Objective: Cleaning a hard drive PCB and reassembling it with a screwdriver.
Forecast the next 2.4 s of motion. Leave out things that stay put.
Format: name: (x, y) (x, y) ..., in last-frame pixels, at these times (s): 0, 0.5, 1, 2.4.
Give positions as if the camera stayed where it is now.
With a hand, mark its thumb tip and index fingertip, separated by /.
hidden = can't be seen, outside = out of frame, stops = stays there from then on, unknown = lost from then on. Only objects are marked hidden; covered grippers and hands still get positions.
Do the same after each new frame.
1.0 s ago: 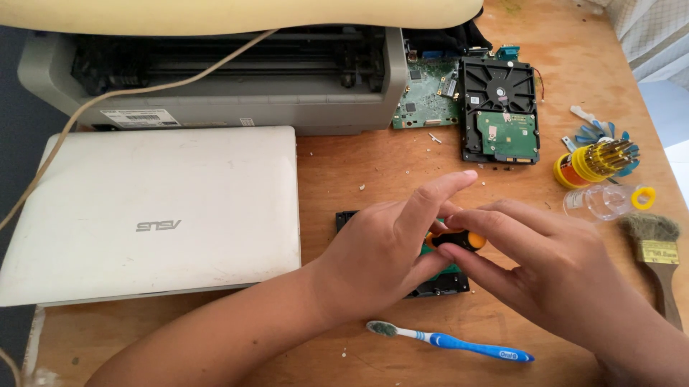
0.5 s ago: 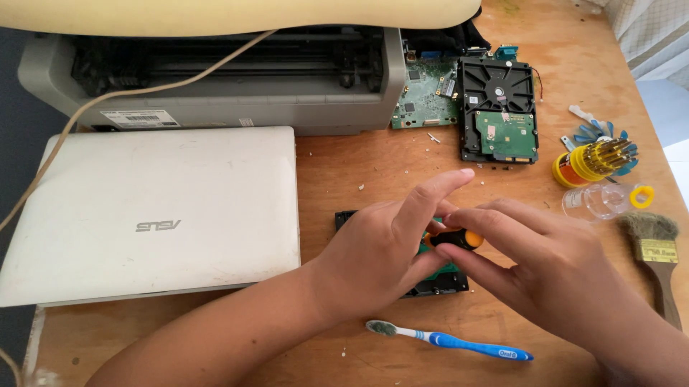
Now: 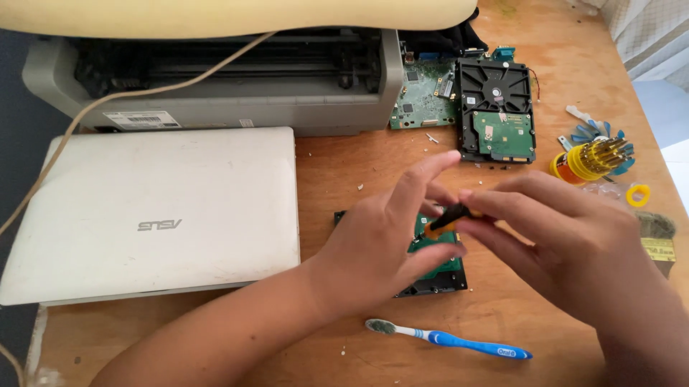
black and orange screwdriver: (448, 218) (454, 237) (461, 241) (455, 241)
left hand: (461, 255)/(455, 161) (471, 257)/(474, 166) (480, 267)/(461, 143) (469, 254)/(473, 152)
right hand: (461, 230)/(467, 200) (469, 263)/(476, 225) (466, 265)/(468, 233) (470, 267)/(465, 232)

